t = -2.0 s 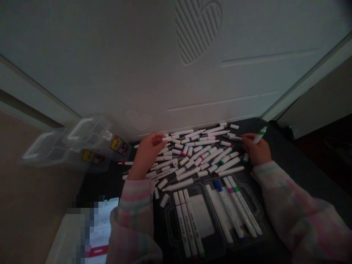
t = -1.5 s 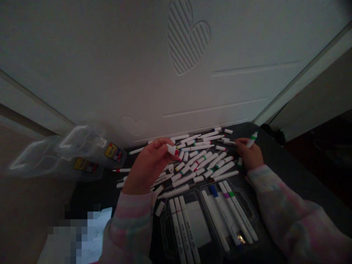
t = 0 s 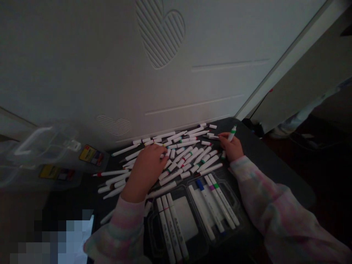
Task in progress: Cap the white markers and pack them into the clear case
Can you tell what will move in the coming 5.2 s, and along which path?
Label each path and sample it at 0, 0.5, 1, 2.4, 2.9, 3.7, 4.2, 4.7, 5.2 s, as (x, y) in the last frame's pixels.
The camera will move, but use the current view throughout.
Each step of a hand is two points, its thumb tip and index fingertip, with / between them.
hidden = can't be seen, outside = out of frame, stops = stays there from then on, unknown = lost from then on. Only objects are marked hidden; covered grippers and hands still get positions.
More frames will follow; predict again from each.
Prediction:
white marker with green band: (231, 137) (232, 137) (214, 127) (209, 141) (204, 145) (203, 151) (205, 152) (212, 152) (211, 155)
white cap with green end: hidden hidden hidden (190, 157) (187, 159) (158, 146) (158, 147) (152, 149) (158, 150)
left hand: (168, 157)/(169, 155) (187, 168)/(186, 166) (162, 153)/(162, 150) (191, 165)/(191, 155) (188, 163)/(188, 159) (158, 150)/(157, 143) (154, 148)/(158, 142) (148, 145)/(154, 147) (153, 148)/(159, 146)

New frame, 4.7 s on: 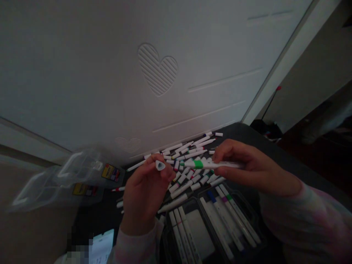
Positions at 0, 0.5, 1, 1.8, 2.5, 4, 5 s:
white marker with green band: (213, 165) (213, 168) (211, 168) (210, 168) (208, 167) (223, 188) (207, 186)
white cap with green end: (160, 166) (165, 166) (164, 167) (165, 167) (174, 168) (189, 198) (176, 195)
left hand: (157, 163)/(162, 165) (161, 165)/(165, 163) (161, 165)/(163, 162) (161, 167)/(163, 162) (170, 171)/(169, 164) (188, 208)/(190, 199) (180, 177)/(186, 190)
right hand: (217, 172)/(214, 166) (216, 173)/(214, 168) (216, 174)/(216, 169) (215, 175)/(213, 169) (213, 175)/(209, 168) (227, 192)/(227, 185) (216, 191)/(209, 180)

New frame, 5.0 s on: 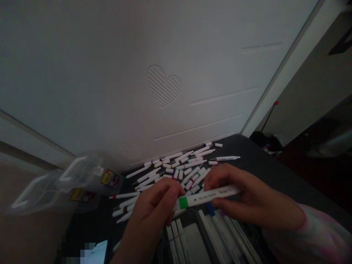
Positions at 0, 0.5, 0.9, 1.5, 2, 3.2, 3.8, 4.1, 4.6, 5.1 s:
white marker with green band: (206, 197) (204, 198) (206, 198) (207, 204) (208, 207) (203, 209) (202, 211) (201, 212) (197, 207) (203, 210)
white cap with green end: (175, 205) (167, 207) (164, 206) (169, 214) (174, 218) (172, 216) (172, 219) (170, 219) (167, 211) (185, 209)
left hand: (179, 186)/(185, 201) (190, 201)/(188, 203) (186, 196)/(189, 205) (169, 181)/(190, 207) (169, 181)/(194, 207) (175, 186)/(186, 208) (175, 187)/(186, 210) (173, 187)/(184, 210) (171, 180)/(179, 199) (185, 178)/(186, 198)
right hand: (215, 203)/(208, 191) (214, 206)/(206, 191) (213, 209)/(204, 197) (215, 213)/(206, 201) (214, 217)/(208, 207) (207, 223)/(199, 210) (203, 224)/(198, 212) (202, 225)/(198, 215) (202, 217)/(190, 208) (196, 221)/(196, 215)

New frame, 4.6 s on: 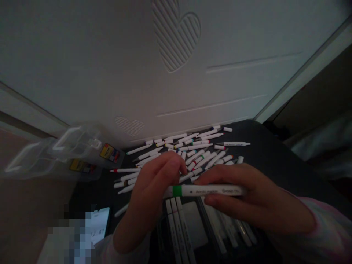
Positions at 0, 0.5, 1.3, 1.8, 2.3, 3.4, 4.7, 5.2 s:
white marker with green band: (205, 191) (209, 194) (225, 195) (223, 196) hidden (245, 179) (238, 170) (247, 172)
white cap with green end: (168, 191) (188, 190) (213, 170) (212, 175) (219, 186) (235, 142) (225, 136) (230, 143)
left hand: (175, 159)/(184, 181) (191, 158)/(191, 179) (198, 168)/(201, 169) (218, 187)/(212, 183) (226, 201)/(223, 190) (229, 212)/(224, 210) (236, 238)/(230, 227) (218, 227)/(218, 212)
right hand: (209, 202)/(196, 191) (200, 204)/(199, 197) (220, 207)/(197, 158) (219, 214)/(198, 166) (214, 206)/(197, 168) (235, 163)/(223, 131) (230, 141)/(218, 131) (235, 144)/(224, 139)

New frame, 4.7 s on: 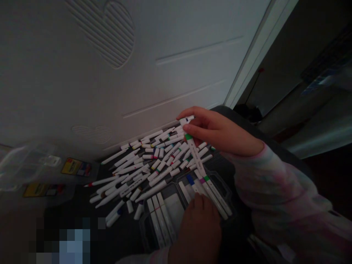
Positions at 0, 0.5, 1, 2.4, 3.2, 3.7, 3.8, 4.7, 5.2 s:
white marker with green band: (196, 155) (204, 155) (203, 186) (211, 199) (209, 198) (210, 201) stops
white cap with green end: (185, 125) (191, 132) (188, 161) (198, 175) stops
left hand: (214, 217)/(211, 208) (197, 212)/(197, 199) (197, 210)/(196, 200) (200, 206)/(196, 199) (214, 221)/(212, 209) (215, 225)/(213, 211) (214, 224)/(212, 211) (206, 214)/(203, 201) (205, 215)/(204, 195)
right hand: (185, 130)/(176, 122) (190, 132)/(183, 129) (185, 162)/(182, 161) (195, 174)/(195, 173) (194, 175)/(192, 174) (198, 162)/(199, 165) (201, 161)/(204, 164) (205, 168)/(210, 170) (205, 168)/(209, 170)

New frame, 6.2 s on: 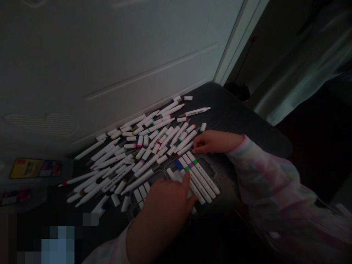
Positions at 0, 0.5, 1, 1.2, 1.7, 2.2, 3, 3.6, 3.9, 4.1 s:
left hand: (194, 198)/(191, 175) (194, 197)/(190, 176) (198, 205)/(196, 187) (196, 202)/(194, 181) (194, 197)/(191, 176) (193, 191)/(189, 173) (193, 183)/(188, 159) (198, 194)/(196, 172) (188, 181)/(184, 159) (190, 179)/(185, 157)

